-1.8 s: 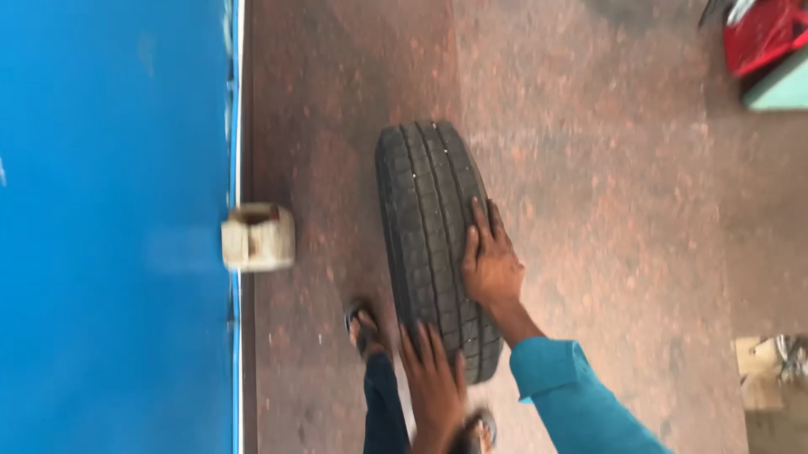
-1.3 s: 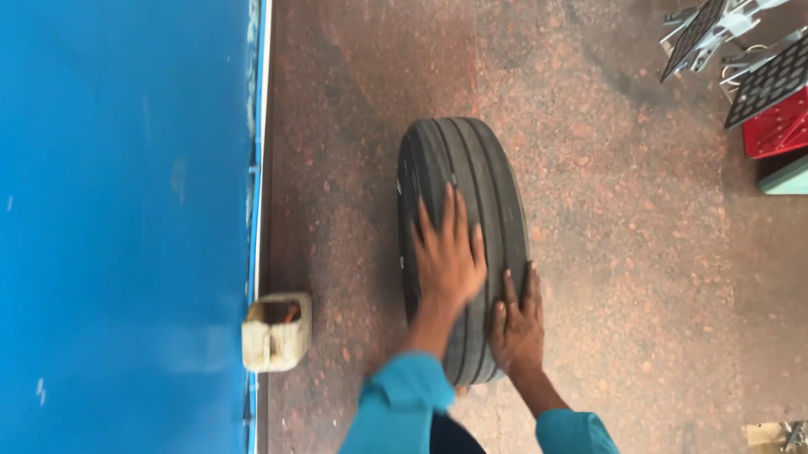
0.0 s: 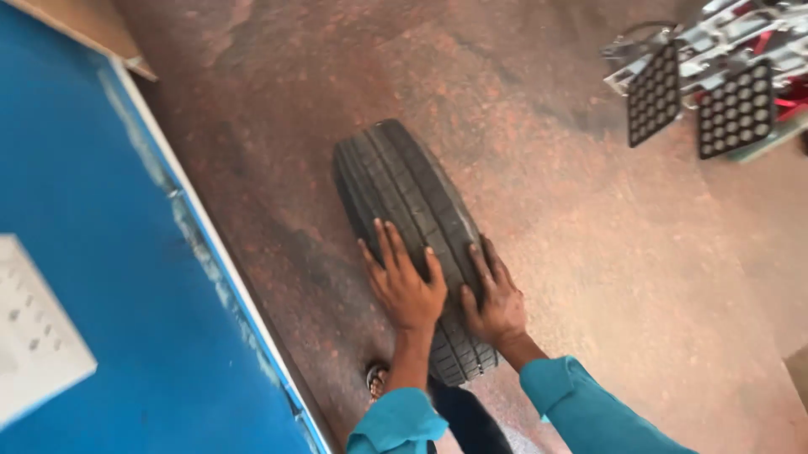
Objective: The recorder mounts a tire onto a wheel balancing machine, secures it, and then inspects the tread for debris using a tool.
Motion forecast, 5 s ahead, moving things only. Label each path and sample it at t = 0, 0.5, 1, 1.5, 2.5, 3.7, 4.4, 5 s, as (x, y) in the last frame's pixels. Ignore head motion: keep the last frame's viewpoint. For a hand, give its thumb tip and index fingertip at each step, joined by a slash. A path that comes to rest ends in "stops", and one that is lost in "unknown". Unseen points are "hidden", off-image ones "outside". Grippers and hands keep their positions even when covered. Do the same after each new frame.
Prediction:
black tire on steel rim: (417, 250) (454, 283) (486, 299) (530, 298) (514, 299) (478, 302) (483, 318) (494, 315)
left hand: (431, 254)/(392, 227) (437, 258)/(400, 237) (455, 249)/(415, 225) (546, 336)/(508, 297) (520, 327)/(486, 284) (486, 318)/(468, 280) (486, 318)/(462, 283) (506, 321)/(475, 286)
right hand: (467, 291)/(478, 247) (489, 296)/(504, 251) (521, 279)/(531, 255) (541, 234)/(538, 216) (555, 338)/(571, 315) (523, 319)/(539, 290) (621, 326)/(603, 280) (526, 403)/(556, 370)

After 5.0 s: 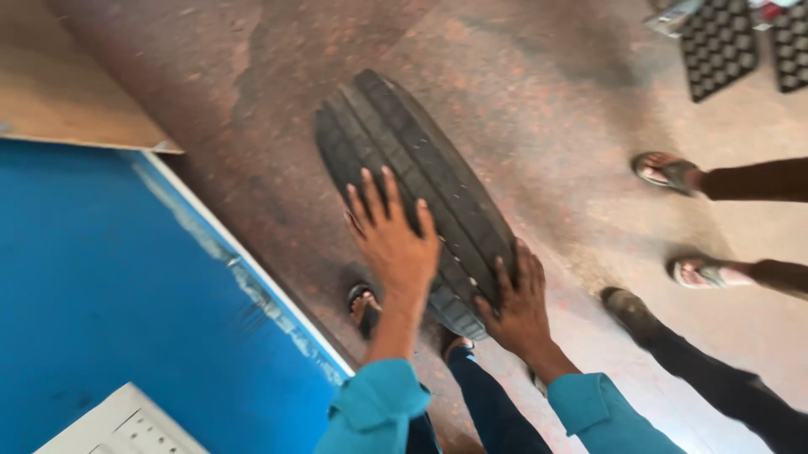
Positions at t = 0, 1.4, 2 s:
black tire on steel rim: (419, 204) (255, 64) outside
left hand: (424, 203)/(386, 170) (250, 17)/outside outside
right hand: (475, 299)/(494, 255) (377, 196)/(412, 162) (245, 32)/(284, 1)

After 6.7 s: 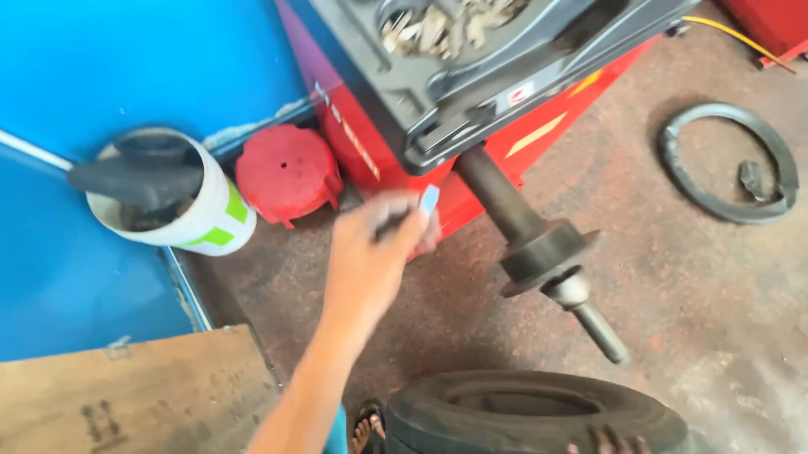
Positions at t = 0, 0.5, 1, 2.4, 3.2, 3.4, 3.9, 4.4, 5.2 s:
black tire on steel rim: hidden outside (572, 450) (473, 451) outside outside (718, 395) (697, 355) (640, 386)
small blue wheel weight: (429, 201) (476, 34) hidden hidden (665, 68) stops
left hand: (423, 214)/(431, 211) (474, 25)/(448, 21) outside/(553, 425) (484, 399)/(453, 405) (646, 395)/(620, 416) (647, 343)/(633, 366) (586, 307)/(596, 340) (573, 281)/(585, 310) (548, 307)/(564, 334)

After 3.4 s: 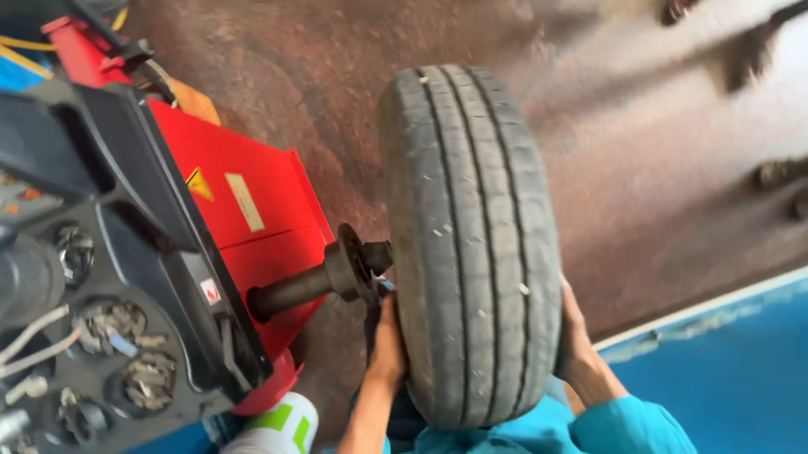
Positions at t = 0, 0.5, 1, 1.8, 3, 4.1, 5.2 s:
black tire on steel rim: (470, 246) (425, 252) (399, 254) (435, 269) (360, 288) (360, 275) (351, 258)
black quick-release wing nut: (10, 275) (10, 275) (10, 275) (10, 275) (548, 232) (559, 323) (604, 334)
left hand: (387, 294)/(411, 285) (360, 321)/(391, 302) (339, 327)/(368, 305) (362, 332)/(388, 312) (307, 364)/(333, 350) (299, 394)/(264, 402) (449, 324)/(398, 293)
right hand: (568, 274)/(524, 270) (525, 254)/(480, 260) (494, 248)/(453, 262) (130, 303)/(1, 252) (539, 275)/(539, 265) (549, 358)/(550, 351) (586, 365)/(584, 364)

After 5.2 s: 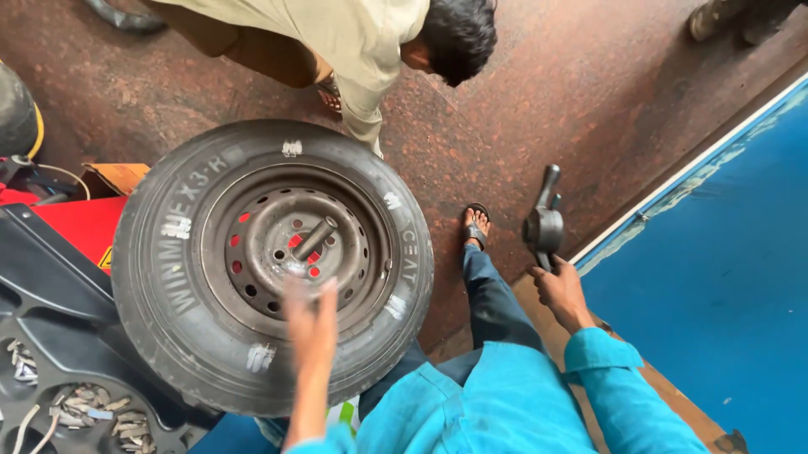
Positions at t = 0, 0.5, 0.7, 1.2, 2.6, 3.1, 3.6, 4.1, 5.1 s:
black tire on steel rim: (274, 267) (274, 267) (274, 267) (274, 267) (274, 267) (274, 267) (274, 267) (244, 270) (234, 278)
black quick-release wing nut: (543, 231) (531, 224) (535, 221) (530, 202) (374, 205) (386, 196) (391, 213) (375, 188) (328, 206)
grey pressure cup: (409, 83) (409, 83) (409, 83) (331, 107) (294, 245) (369, 215) (372, 224) (360, 203) (320, 224)
left hand: (331, 284)/(291, 273) (363, 195)/(391, 193) (378, 174)/(391, 174) (266, 126)/(334, 97) (330, 293)/(231, 203) (129, 335)/(127, 319) (127, 296)/(162, 306) (191, 325)/(224, 308) (194, 376)/(226, 353)
right hand: (531, 267)/(534, 266) (523, 265)/(526, 262) (526, 264)/(528, 259) (524, 248)/(530, 233) (386, 268)/(373, 247) (398, 250)/(402, 241) (390, 260)/(404, 259) (383, 229)/(393, 216) (348, 243)/(357, 227)

